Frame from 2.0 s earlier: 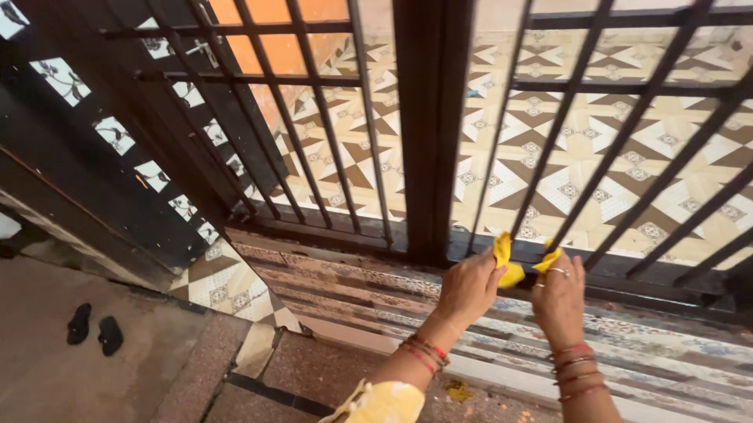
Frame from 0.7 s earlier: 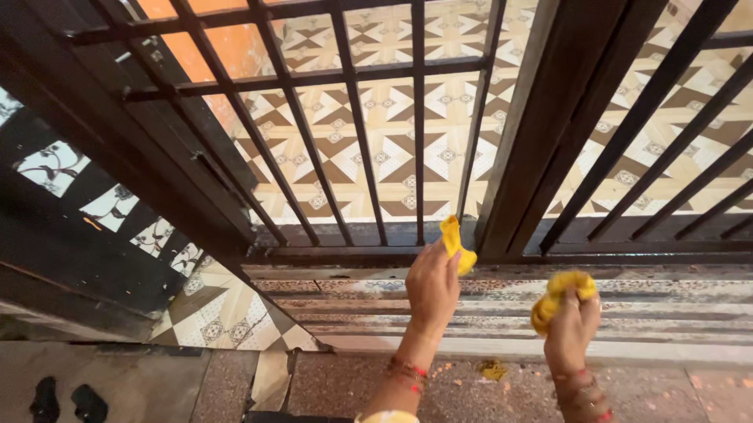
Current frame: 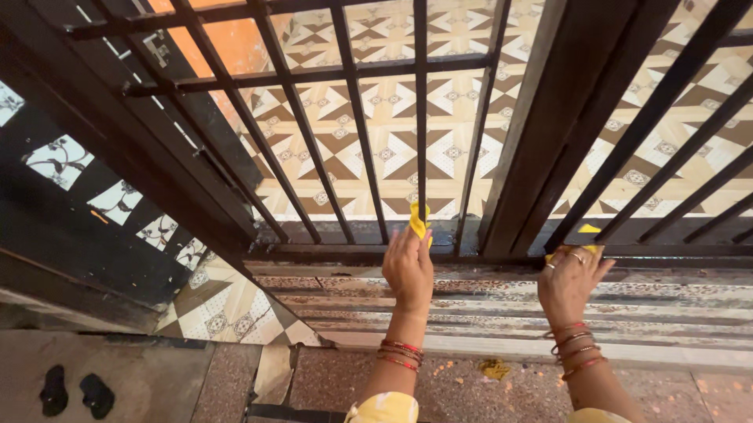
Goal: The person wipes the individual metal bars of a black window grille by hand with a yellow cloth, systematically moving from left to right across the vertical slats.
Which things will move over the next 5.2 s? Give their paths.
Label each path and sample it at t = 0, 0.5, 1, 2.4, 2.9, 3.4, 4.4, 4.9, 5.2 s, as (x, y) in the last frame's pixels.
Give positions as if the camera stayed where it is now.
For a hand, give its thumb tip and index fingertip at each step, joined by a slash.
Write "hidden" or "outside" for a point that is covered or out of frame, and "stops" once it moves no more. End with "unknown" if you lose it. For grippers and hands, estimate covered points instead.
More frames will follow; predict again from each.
yellow cloth: (419, 222) (420, 227) (402, 203) (386, 226) (388, 192) (403, 213) (369, 243) (358, 219) (355, 231)
yellow cloth: (584, 243) (561, 230) (466, 248) (437, 231) (445, 236) (446, 236) (439, 241) (445, 239) (446, 240)
left hand: (425, 233)/(424, 224) (422, 242)/(418, 222) (399, 218)/(392, 199) (398, 232)/(387, 227) (399, 209)/(387, 191) (410, 216)/(397, 214) (370, 250)/(367, 242) (362, 228)/(355, 216) (359, 244)/(352, 234)
right hand: (558, 257)/(571, 249) (549, 261)/(559, 243) (464, 268)/(477, 238) (445, 251)/(443, 228) (456, 262)/(452, 233) (459, 271)/(454, 234) (450, 274)/(447, 232) stops

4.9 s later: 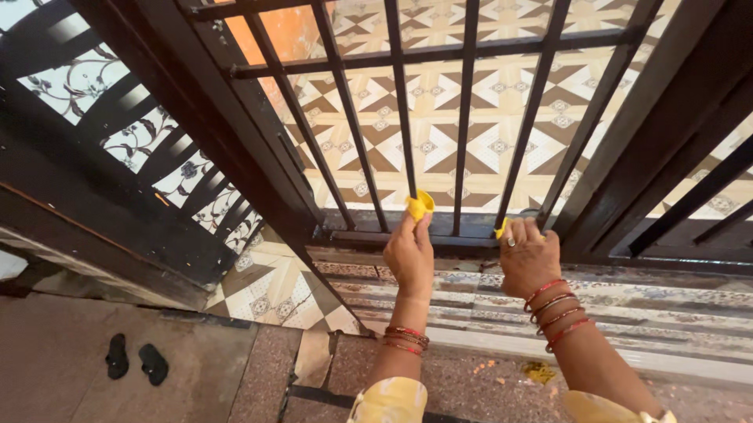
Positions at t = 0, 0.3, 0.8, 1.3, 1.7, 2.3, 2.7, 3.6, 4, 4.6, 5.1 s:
yellow cloth: (420, 206) (414, 218) (375, 192) (358, 219) (340, 201) (384, 227) (411, 222) (419, 226) (416, 224) stops
yellow cloth: (502, 229) (504, 230) (502, 230) (501, 227) (498, 230) (499, 224) (496, 226) (493, 252) (430, 214) (558, 236) (530, 205)
left hand: (424, 214)/(417, 203) (418, 230)/(411, 221) (383, 200)/(373, 188) (365, 220)/(355, 210) (347, 205)/(342, 199) (392, 242)/(381, 224) (425, 240)/(409, 217) (415, 245)/(409, 221) (415, 243)/(408, 222) (412, 243)/(406, 214) (408, 246)/(403, 218)
right hand: (511, 265)/(509, 225) (510, 266)/(510, 225) (513, 265)/(511, 226) (508, 263)/(508, 221) (509, 264)/(508, 222) (508, 260)/(508, 217) (507, 252)/(506, 219) (506, 277)/(507, 240) (428, 255)/(423, 244) (564, 249)/(569, 223) (523, 208)/(531, 204)

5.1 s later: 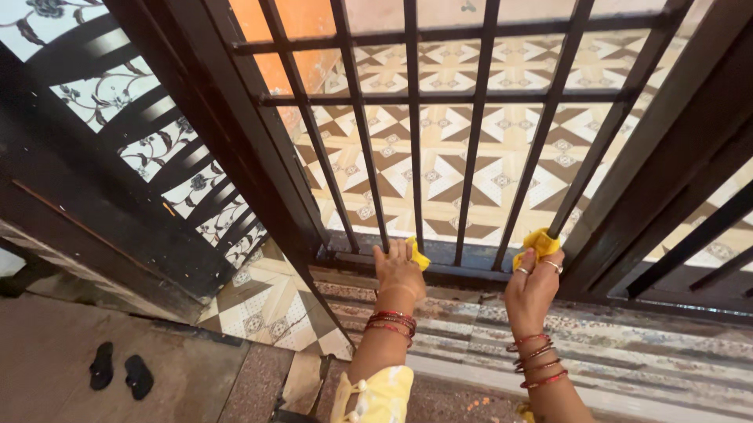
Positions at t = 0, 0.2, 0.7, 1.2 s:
yellow cloth: (538, 246) (537, 271) (507, 233) (521, 269)
right hand: (531, 248)/(538, 244) (538, 278)/(545, 261) (498, 230)/(509, 221) (510, 272)/(514, 255)

